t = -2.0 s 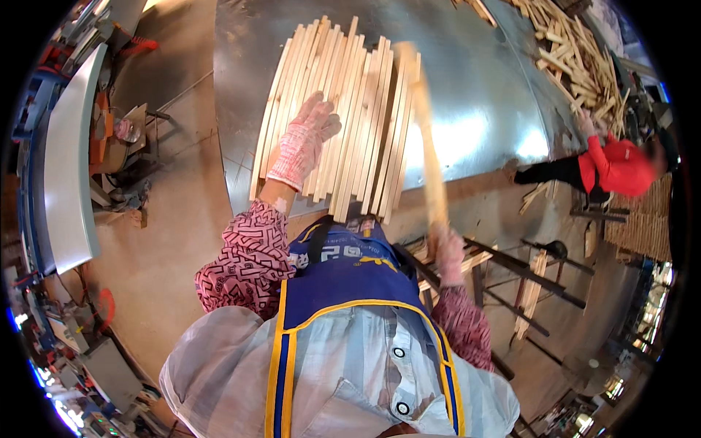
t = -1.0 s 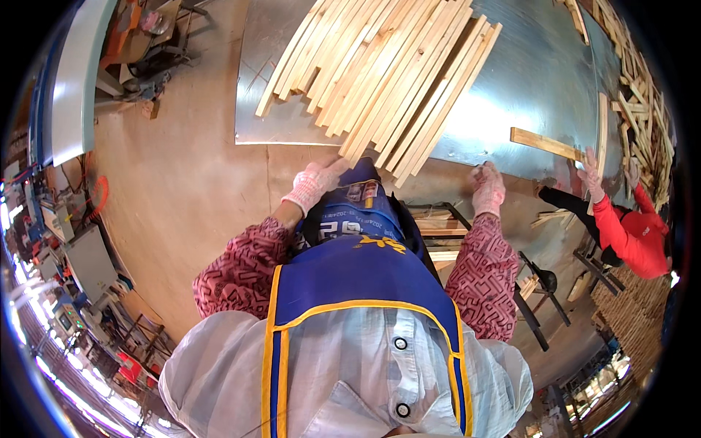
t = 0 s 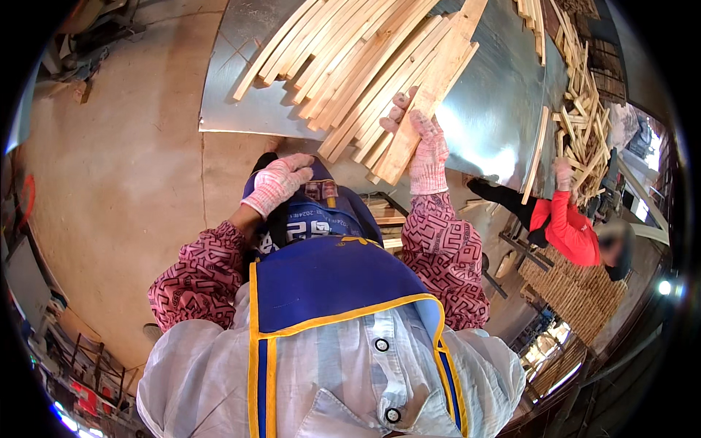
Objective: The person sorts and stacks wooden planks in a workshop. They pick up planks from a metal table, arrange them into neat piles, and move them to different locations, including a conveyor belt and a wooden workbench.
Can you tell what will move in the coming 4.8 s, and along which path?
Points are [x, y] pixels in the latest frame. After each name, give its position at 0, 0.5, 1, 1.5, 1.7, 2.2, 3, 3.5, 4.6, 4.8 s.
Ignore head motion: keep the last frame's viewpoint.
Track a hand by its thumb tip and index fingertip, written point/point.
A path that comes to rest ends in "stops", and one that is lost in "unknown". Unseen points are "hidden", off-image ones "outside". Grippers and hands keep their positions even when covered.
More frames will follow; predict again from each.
wide knotted wooden plank: [434, 88] [467, 136] [491, 100] [513, 183] [499, 176] [506, 173] hidden hidden hidden hidden
narrow wooden plank: hidden hidden hidden hidden hidden [394, 88] [444, 204] [413, 305] hidden hidden
left hand: [313, 173]/[313, 161] [316, 169]/[310, 156] [427, 141]/[417, 134] [337, 147]/[332, 144] [289, 175]/[290, 172] [364, 132]/[359, 135] [388, 205]/[399, 189] [369, 239]/[373, 226] [403, 220]/[406, 201] [398, 215]/[398, 192]
right hand: [417, 112]/[414, 93] [445, 161]/[443, 149] [480, 174]/[508, 164] [480, 168]/[480, 177] [473, 159]/[473, 174] [454, 157]/[462, 160] [460, 223]/[489, 211] [390, 299]/[387, 301] [516, 192]/[529, 196] [505, 171]/[509, 171]

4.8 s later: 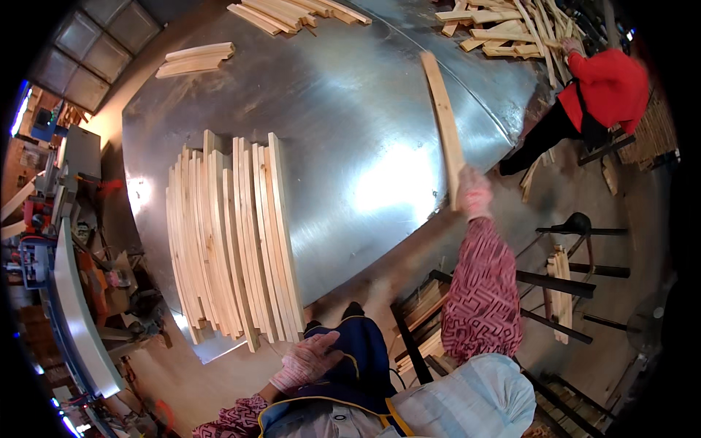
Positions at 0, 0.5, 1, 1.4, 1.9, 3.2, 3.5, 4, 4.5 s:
long wooden plank: [446, 126] [395, 208] [304, 231] hidden hidden hidden hidden hidden hidden
flat batch of pale planks: [230, 241] [230, 241] [230, 241] [240, 258] [250, 303] [119, 274] [112, 286] [95, 313] [91, 329]
left hand: [341, 358]/[335, 337] [325, 355]/[324, 333] [172, 279]/[160, 270] [204, 263]/[198, 253] [227, 343]/[224, 324] [104, 304]/[104, 303] [127, 348]/[113, 333] [104, 352]/[98, 347] [103, 357]/[95, 354]
right hand: [460, 180]/[468, 171] [400, 267]/[381, 257] [309, 245]/[326, 226] [282, 252]/[292, 223] [337, 286]/[329, 283] [120, 245]/[125, 240] [128, 241]/[132, 238] [99, 293]/[101, 281] [90, 317]/[92, 304]

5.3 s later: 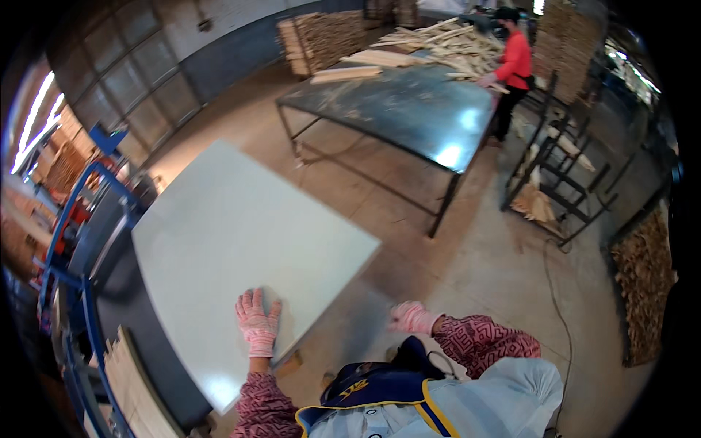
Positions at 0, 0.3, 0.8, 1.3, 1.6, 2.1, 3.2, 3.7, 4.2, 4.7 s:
left hand: [277, 307]/[256, 291] [320, 232]/[300, 216] [352, 200]/[335, 193] [481, 171]/[469, 166] [480, 164]/[470, 165] [370, 162]/[358, 159] [205, 158]/[193, 159] [237, 115]/[237, 116] [235, 117]/[237, 119] [272, 68]/[274, 70]
right hand: [386, 332]/[388, 316] [444, 289]/[450, 273] [473, 243]/[475, 241] [515, 200]/[515, 200] [522, 168]/[521, 166] [431, 182]/[429, 183] [276, 124]/[281, 121] [289, 121]/[296, 115] [265, 87]/[271, 90] [280, 70]/[286, 74]

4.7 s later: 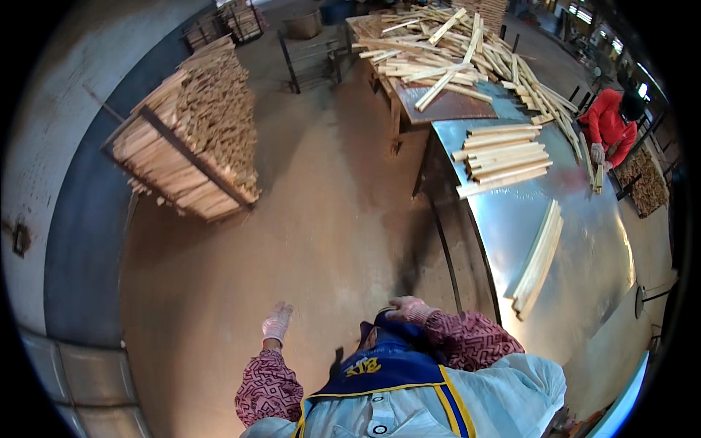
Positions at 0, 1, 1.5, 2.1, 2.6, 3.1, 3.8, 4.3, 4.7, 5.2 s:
curved wooden slat: hidden hidden [379, 40] [402, 37] [408, 48] [412, 73] [439, 87] [435, 87] [437, 88] [425, 83]
broad wooden slat: hidden hidden hidden [414, 56] [411, 58] [418, 60] [406, 58] [415, 71] hidden hidden
greyish wooden slat: [436, 90] [436, 90] [436, 90] [440, 76] [431, 67] [431, 67] [431, 67] [431, 67] hidden hidden
left hand: [289, 311]/[286, 306] [282, 166]/[285, 166] [309, 101]/[309, 104] [371, 46]/[374, 46] [382, 50]/[389, 51] [390, 54]/[403, 52] [387, 49]/[390, 59] [393, 70]/[394, 73] [394, 74]/[402, 73] [373, 63]/[380, 63]
right hand: [388, 317]/[391, 306] [338, 124]/[347, 130] [395, 52]/[388, 60] [400, 69]/[407, 78] [379, 52]/[383, 56] [413, 67]/[415, 71] [411, 85]/[432, 95] [405, 82]/[422, 92] [403, 86]/[417, 92] [414, 89]/[424, 94]

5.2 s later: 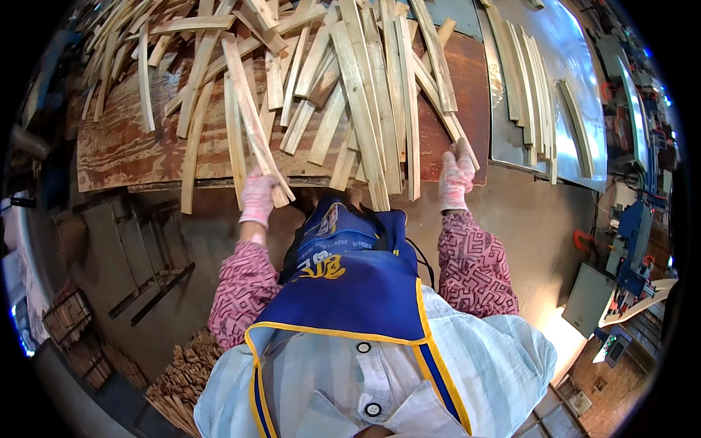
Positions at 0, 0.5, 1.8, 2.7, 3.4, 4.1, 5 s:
pale wooden slat: [251, 118] [267, 119] [378, 75] stops
wide tan wooden slat: hidden hidden [253, 90] [301, 100] [424, 113] stops
long curved wooden slat: [222, 54] [222, 54] [222, 54] [253, 57] outside outside outside
bundle of curved slats: hidden hidden hidden hidden hidden [394, 110] [409, 134]
left hand: [277, 176]/[272, 156] [283, 201]/[282, 179] [246, 156]/[231, 138] [277, 85]/[273, 73] [308, 58]/[293, 41] [349, 93]/[346, 88] outside
right hand: [449, 154]/[460, 141] [389, 149]/[394, 135] [258, 94]/[285, 66] [316, 182]/[328, 174] [448, 116]/[467, 106] [442, 152]/[440, 147] [444, 187]/[441, 187]

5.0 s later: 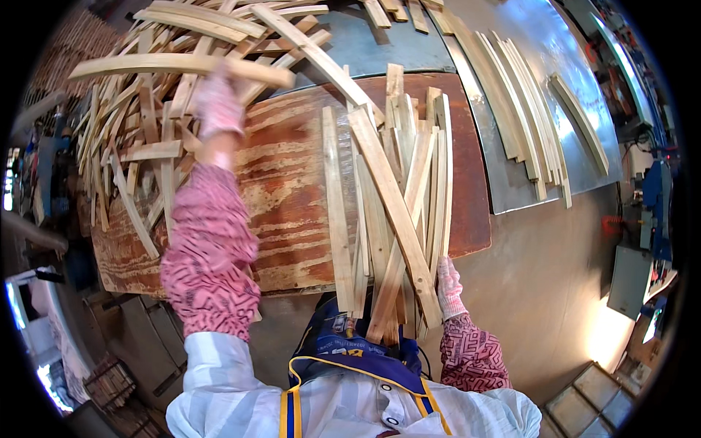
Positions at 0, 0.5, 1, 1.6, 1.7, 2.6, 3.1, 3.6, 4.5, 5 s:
long curved wooden slat: [181, 66] [184, 94] [184, 94] hidden hidden hidden hidden hidden hidden hidden
light wooden slat: [320, 59] [315, 51] [341, 125] hidden hidden hidden hidden hidden hidden hidden
bundle of curved slats: [392, 208] [392, 208] [383, 210] [375, 214] [380, 218] [392, 284] [389, 304] [260, 189] outside hidden
left hand: [236, 66]/[231, 72] [339, 75]/[328, 81] [299, 161]/[286, 145] [378, 204]/[340, 169] [373, 211]/[335, 174] [368, 310]/[370, 288] [268, 380]/[309, 335] [260, 305]/[255, 284] unknown
right hand: [441, 258]/[440, 253] [437, 263]/[439, 257] [442, 246]/[448, 232] [409, 212]/[418, 194] [416, 208]/[424, 197] [416, 318]/[409, 299] [466, 365]/[431, 323] [337, 261]/[338, 230] unknown

